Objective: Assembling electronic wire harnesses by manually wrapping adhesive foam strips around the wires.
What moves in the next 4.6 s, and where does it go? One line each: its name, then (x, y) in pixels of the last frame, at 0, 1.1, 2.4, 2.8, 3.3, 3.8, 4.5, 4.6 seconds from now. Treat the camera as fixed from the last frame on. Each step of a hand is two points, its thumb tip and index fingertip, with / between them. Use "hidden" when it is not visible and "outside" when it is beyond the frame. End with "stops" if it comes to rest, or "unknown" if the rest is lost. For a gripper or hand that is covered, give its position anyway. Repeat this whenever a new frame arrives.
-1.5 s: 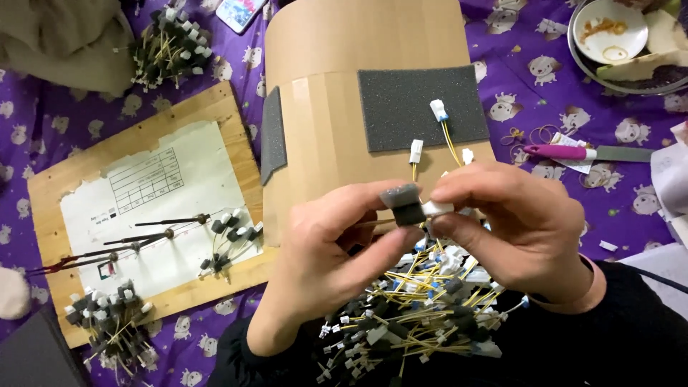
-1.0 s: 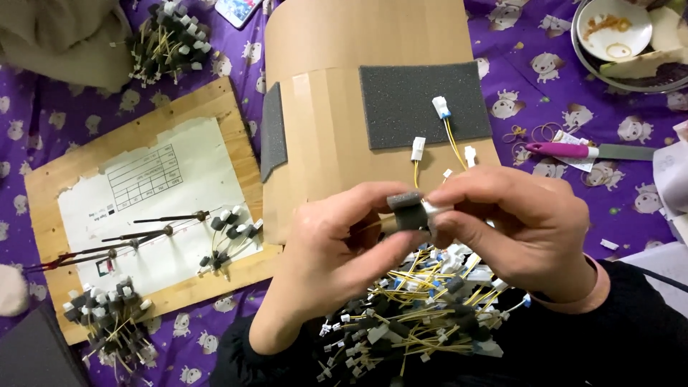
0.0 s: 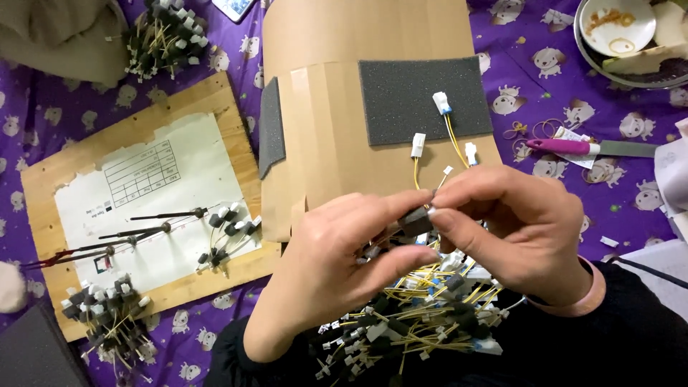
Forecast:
yellow wire harness with white connectors: (396, 232) (209, 198) hidden hidden hidden hidden hidden hidden
dark gray foam strip: (415, 221) (217, 187) hidden hidden hidden hidden hidden hidden
yellow wire harness with white connectors: (416, 174) (416, 174) (379, 190) (513, 12) (434, 62) (375, 95) (383, 99) (384, 100)
dark gray foam strip: hidden hidden (360, 72) (358, 104) (383, 182) (375, 127) (404, 165) (405, 166)
left hand: (432, 260)/(424, 200) (219, 204)/(213, 184) (316, 47)/(343, 4) (412, 167)/(394, 100) (389, 198)/(378, 186) (417, 169)/(390, 128) (411, 180)/(409, 175) (413, 178)/(409, 177)
right hand: (440, 225)/(443, 206) (449, 122)/(433, 107) (424, 199)/(414, 196) (481, 130)/(459, 139) (456, 145)/(430, 160) (444, 167)/(429, 173) (453, 158)/(441, 168) (452, 158)/(439, 166)

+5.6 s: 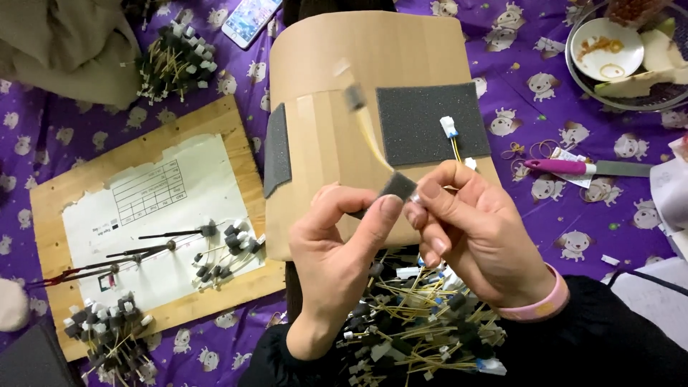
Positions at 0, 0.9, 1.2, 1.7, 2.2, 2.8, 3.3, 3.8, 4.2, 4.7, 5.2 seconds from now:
yellow wire harness with white connectors: (371, 142) (368, 142) (366, 142) (385, 215) (392, 221) (381, 227) (383, 226) (382, 236) (395, 235) (385, 243) (217, 244)
dark gray foam strip: (391, 193) (385, 196) (390, 192) (380, 163) (380, 192) (392, 203) (401, 215) (403, 223) (411, 230) (397, 241) (224, 237)
yellow wire harness with white connectors: (455, 149) (455, 149) (455, 149) (455, 149) (455, 149) (455, 149) (455, 149) (455, 149) (455, 149) (455, 149) (455, 171)
left hand: (394, 211)/(388, 212) (401, 203)/(393, 202) (403, 209)/(398, 191) (371, 209)/(363, 203) (392, 209)/(395, 206) (399, 240)/(404, 209) (409, 248)/(413, 212) (408, 256)/(411, 212) (397, 233)/(407, 216) (385, 252)/(383, 239) (220, 243)/(217, 232)
right hand: (435, 186)/(425, 190) (416, 210)/(428, 197) (444, 187)/(430, 189) (417, 228)/(412, 213) (422, 228)/(419, 205) (430, 239)/(430, 192) (429, 235)/(423, 206) (429, 239)/(424, 213) (433, 236)/(431, 217) (406, 238)/(398, 234) (453, 158)/(468, 159)

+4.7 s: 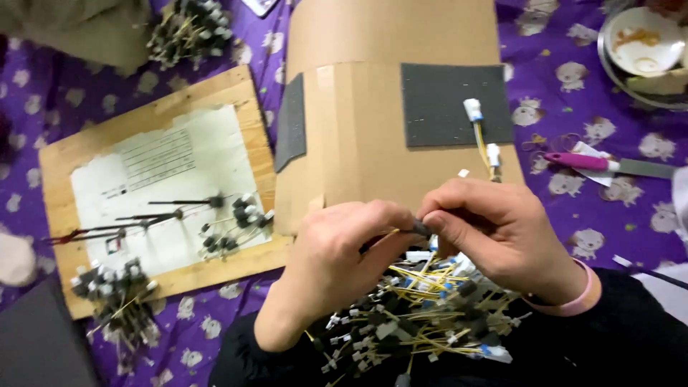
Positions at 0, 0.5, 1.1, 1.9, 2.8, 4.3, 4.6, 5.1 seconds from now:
yellow wire harness with white connectors: (409, 229) (228, 222) hidden hidden hidden hidden hidden hidden
dark gray foam strip: (420, 228) (235, 216) hidden hidden hidden hidden hidden hidden
yellow wire harness with white connectors: (480, 142) (480, 161) (494, 163) (475, 170) (457, 231) (394, 143) stops
dark gray foam strip: hidden hidden (407, 112) (413, 114) (401, 134) (441, 166) stops
left hand: (408, 238)/(407, 224) (231, 221)/(228, 211) (410, 153)/(414, 108) (411, 130)/(409, 125) (428, 190)/(439, 141) (437, 184)/(433, 193) stops
right hand: (430, 226)/(422, 221) (477, 147)/(493, 149) (490, 145)/(484, 154) (484, 154)/(495, 66) (483, 200)/(480, 186) (480, 174)/(470, 173) (479, 173)/(473, 169) (473, 174)/(468, 172)

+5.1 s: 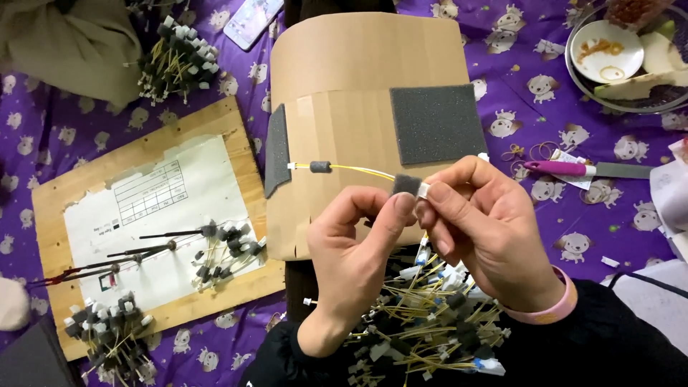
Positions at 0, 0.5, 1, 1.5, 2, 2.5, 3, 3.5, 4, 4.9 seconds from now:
yellow wire harness with white connectors: (360, 169) (363, 168) (360, 184) (375, 187) (383, 205) (385, 219) (381, 220) (378, 230) (381, 230) (212, 240)
dark gray foam strip: (405, 186) (410, 185) (406, 198) (412, 159) (383, 170) (403, 194) (397, 205) (402, 218) (402, 223) (221, 224)
left hand: (405, 207)/(405, 212) (407, 204)/(407, 211) (414, 201)/(410, 199) (406, 268)/(406, 250) (393, 193)/(396, 171) (414, 226)/(416, 193) (413, 235)/(413, 221) (405, 244)/(411, 225) (412, 245)/(414, 219) (227, 232)/(217, 222)
right hand: (440, 192)/(436, 190) (441, 192)/(437, 192) (433, 209)/(433, 198) (434, 207)/(431, 187) (425, 213)/(417, 196) (434, 203)/(428, 191) (434, 225)/(427, 196) (431, 235)/(424, 207) (426, 234)/(421, 211) (475, 187)/(460, 177)

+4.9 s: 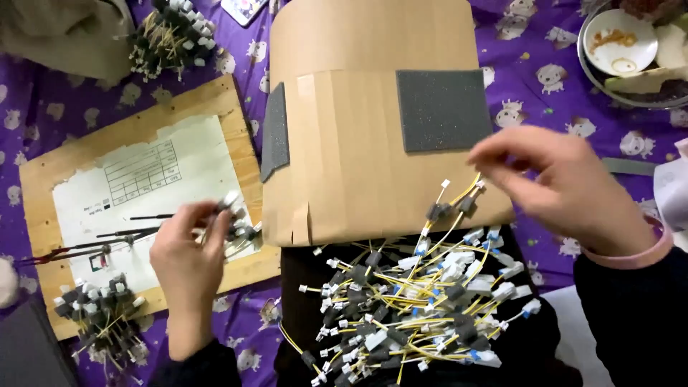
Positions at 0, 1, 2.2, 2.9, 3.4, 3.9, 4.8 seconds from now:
yellow wire harness with white connectors: hidden (408, 192) (470, 129) (496, 113) (478, 116) (367, 142) (372, 125)
dark gray foam strip: hidden hidden (412, 110) (367, 59) (409, 178) (407, 188) (402, 196)
left hand: (226, 216)/(216, 206) (400, 207)/(387, 187) (393, 85)/(409, 57) (348, 80)/(356, 69) (393, 173)/(387, 170) (411, 175)/(412, 173) (416, 164)/(413, 183)
right hand: (485, 174)/(470, 163) (424, 192)/(401, 167) (472, 164)/(459, 162) (500, 165)/(491, 166) (491, 160)/(475, 164) (449, 171)/(422, 147) (424, 201)/(433, 180)

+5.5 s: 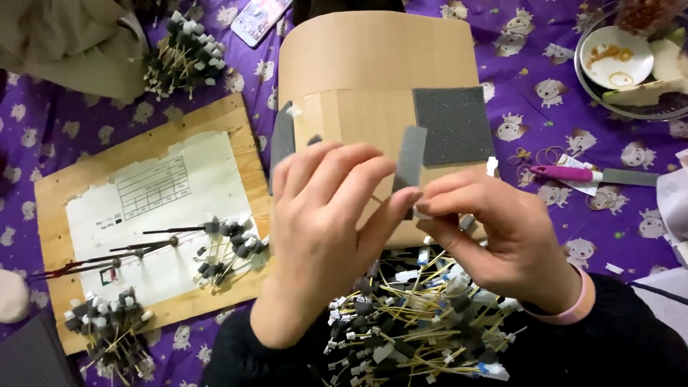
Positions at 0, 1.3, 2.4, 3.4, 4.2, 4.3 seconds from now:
yellow wire harness with white connectors: (374, 197) (387, 217) (387, 228) (392, 230) (391, 233) (333, 204)
dark gray foam strip: (410, 167) (412, 202) (410, 222) (420, 224) (416, 231) (349, 198)
left hand: (413, 187)/(392, 165) (419, 236)/(421, 195) (407, 239)/(418, 214) (415, 250)/(417, 209) (405, 242)/(401, 233) (340, 211)/(341, 196)
right hand: (429, 232)/(427, 210) (434, 219)/(433, 203) (433, 237)/(429, 213) (447, 230)/(445, 213) (427, 236)/(411, 219) (452, 195)/(431, 176)

